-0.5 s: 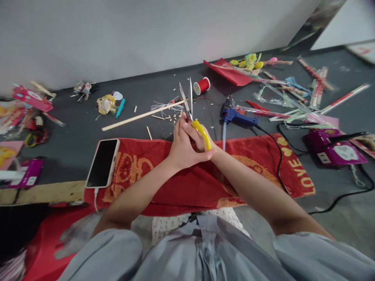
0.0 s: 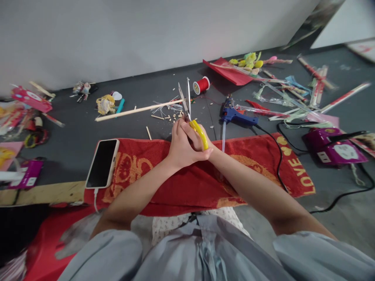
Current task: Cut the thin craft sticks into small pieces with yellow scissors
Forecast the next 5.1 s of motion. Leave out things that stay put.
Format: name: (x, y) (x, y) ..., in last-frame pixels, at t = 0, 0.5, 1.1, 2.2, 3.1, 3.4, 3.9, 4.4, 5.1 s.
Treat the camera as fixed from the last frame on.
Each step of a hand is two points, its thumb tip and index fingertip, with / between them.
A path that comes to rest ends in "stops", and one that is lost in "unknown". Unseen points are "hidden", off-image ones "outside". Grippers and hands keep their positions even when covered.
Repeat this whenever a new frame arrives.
long thin wooden craft stick: (142, 109) (154, 117) (162, 123) (164, 123) (157, 113) (148, 110) (143, 113) (144, 116) (162, 123)
left hand: (210, 150)/(190, 118) (186, 133)/(179, 117) (172, 116)/(174, 116) (172, 117)/(176, 112) (184, 130)/(183, 121) (210, 152)/(191, 118) (209, 146)/(190, 120) (207, 148)/(188, 117) (172, 116)/(171, 116)
right hand: (181, 123)/(179, 137) (182, 122)/(191, 128) (184, 127)/(193, 120) (183, 128)/(194, 125) (187, 118)/(194, 131) (184, 119)/(188, 134) (180, 123)/(182, 135) (177, 121)/(181, 131) (183, 128)/(195, 122)

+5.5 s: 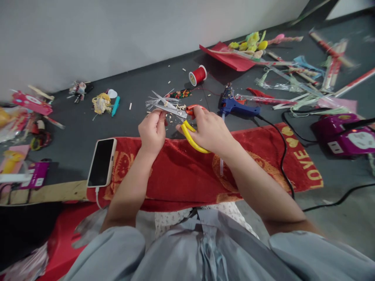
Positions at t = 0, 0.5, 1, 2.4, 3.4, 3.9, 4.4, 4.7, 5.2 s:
yellow-handled scissors: (185, 119) (185, 119) (186, 120) (184, 113) (189, 112) (185, 116) stops
long thin wooden craft stick: (155, 121) (156, 121) (157, 121) (136, 113) (152, 111) (153, 118) stops
left hand: (164, 113)/(169, 115) (164, 112)/(170, 116) (165, 114)/(169, 117) (210, 146)/(182, 112) (172, 123)/(166, 108) (160, 113)/(164, 107) (163, 113)/(170, 114) (164, 113)/(169, 109) (165, 113)/(169, 107)
right hand: (176, 124)/(189, 116) (177, 124)/(189, 116) (175, 126)/(189, 119) (174, 121)/(175, 130) (177, 117)/(189, 116) (175, 124)/(187, 117) (175, 127)/(186, 121) stops

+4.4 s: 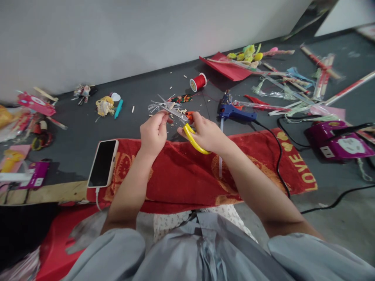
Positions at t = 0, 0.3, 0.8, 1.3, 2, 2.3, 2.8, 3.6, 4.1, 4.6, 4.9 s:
yellow-handled scissors: (186, 123) (187, 123) (187, 121) (187, 122) (187, 122) (186, 121) (196, 111) (186, 118) (183, 116) (187, 119) (186, 122)
long thin wooden craft stick: (156, 122) (158, 121) (157, 121) (157, 121) (157, 120) (157, 120) (150, 101) (141, 115) (139, 118) (157, 120) (156, 121)
left hand: (166, 116)/(172, 117) (166, 116)/(172, 113) (167, 116)/(171, 111) (167, 116)/(172, 109) (167, 116)/(171, 109) (168, 116)/(171, 109) (192, 138)/(182, 118) (205, 144)/(187, 117) (201, 146)/(181, 113) (168, 119)/(166, 110) (164, 117)/(168, 114)
right hand: (177, 129)/(187, 124) (177, 128)/(189, 124) (179, 127)/(190, 124) (178, 126)/(190, 127) (177, 127)/(189, 123) (178, 126)/(190, 126) (185, 110)/(185, 126) (174, 123)/(178, 133) (173, 120)/(179, 129) (178, 123)/(190, 123) (178, 127)/(189, 121)

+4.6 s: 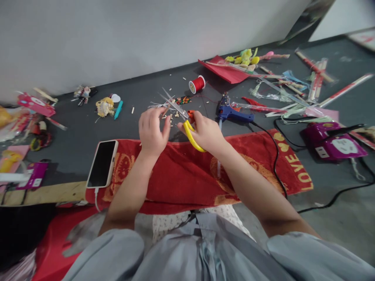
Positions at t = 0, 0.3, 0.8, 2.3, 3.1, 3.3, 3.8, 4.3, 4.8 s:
long thin wooden craft stick: (156, 121) (156, 122) (156, 122) (156, 124) (155, 124) (150, 117) (142, 111) (139, 114) (140, 108)
left hand: (168, 120)/(166, 111) (164, 117)/(167, 115) (164, 117)/(168, 114) (161, 120)/(168, 113) (163, 118)/(168, 112) (170, 123)/(170, 114) (205, 153)/(186, 117) (202, 147)/(187, 121) (203, 146)/(184, 116)
right hand: (178, 124)/(189, 123) (177, 128)/(189, 122) (178, 127)/(188, 123) (176, 130)/(189, 123) (174, 130)/(187, 130) (175, 124)/(187, 130) (176, 123)/(181, 132) stops

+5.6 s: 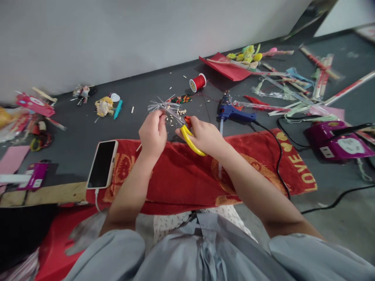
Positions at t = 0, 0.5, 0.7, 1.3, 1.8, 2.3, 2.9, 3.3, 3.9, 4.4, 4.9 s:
yellow-handled scissors: (184, 126) (184, 127) (184, 127) (186, 125) (185, 125) (186, 124) (186, 124) (186, 124) (186, 125) (186, 127) (191, 116)
long thin wooden craft stick: (155, 124) (156, 123) (156, 123) (156, 122) (156, 122) (156, 124) (157, 123) (157, 123) (157, 123) (156, 124) (150, 114)
left hand: (163, 117)/(165, 114) (163, 116)/(168, 118) (164, 116)/(167, 115) (165, 116)/(168, 114) (164, 116)/(169, 115) (165, 117)/(170, 115) (166, 117)/(170, 116) (166, 118)/(170, 116) (167, 118)/(171, 117) (166, 119)/(171, 117) (174, 126)/(173, 114)
right hand: (175, 130)/(188, 128) (175, 131)/(187, 128) (175, 131)/(188, 129) (177, 129)/(190, 126) (177, 130)/(190, 128) (177, 131)/(190, 128) (176, 132)/(190, 128) (177, 130)/(190, 128) (176, 133)/(190, 129) (177, 132)/(188, 131) (178, 119)/(188, 130)

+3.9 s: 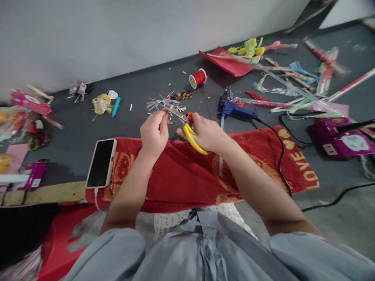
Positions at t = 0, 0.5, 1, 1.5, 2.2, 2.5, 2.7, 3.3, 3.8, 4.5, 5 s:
yellow-handled scissors: (186, 123) (186, 125) (191, 113) (187, 115) (185, 115) (185, 113) (188, 116) (183, 119) stops
long thin wooden craft stick: (156, 120) (155, 122) (149, 111) (137, 112) (134, 110) (136, 110) (145, 114) (146, 118) (146, 115) (148, 114) (151, 113)
left hand: (166, 115)/(171, 114) (165, 116)/(171, 115) (174, 124)/(172, 111) (205, 152)/(184, 113) (203, 144)/(185, 113) (195, 140)/(180, 110) (173, 127)/(167, 109) (160, 109)/(161, 109) (159, 107)/(163, 106) stops
right hand: (175, 130)/(190, 126) (176, 129)/(188, 129) (178, 116)/(188, 127) (174, 120)/(179, 131) (172, 120)/(180, 132) (174, 117)/(182, 128) (175, 121)/(188, 127) (170, 126)/(186, 133) (170, 123)/(187, 132) (171, 122)/(188, 132) (171, 119)/(183, 133)

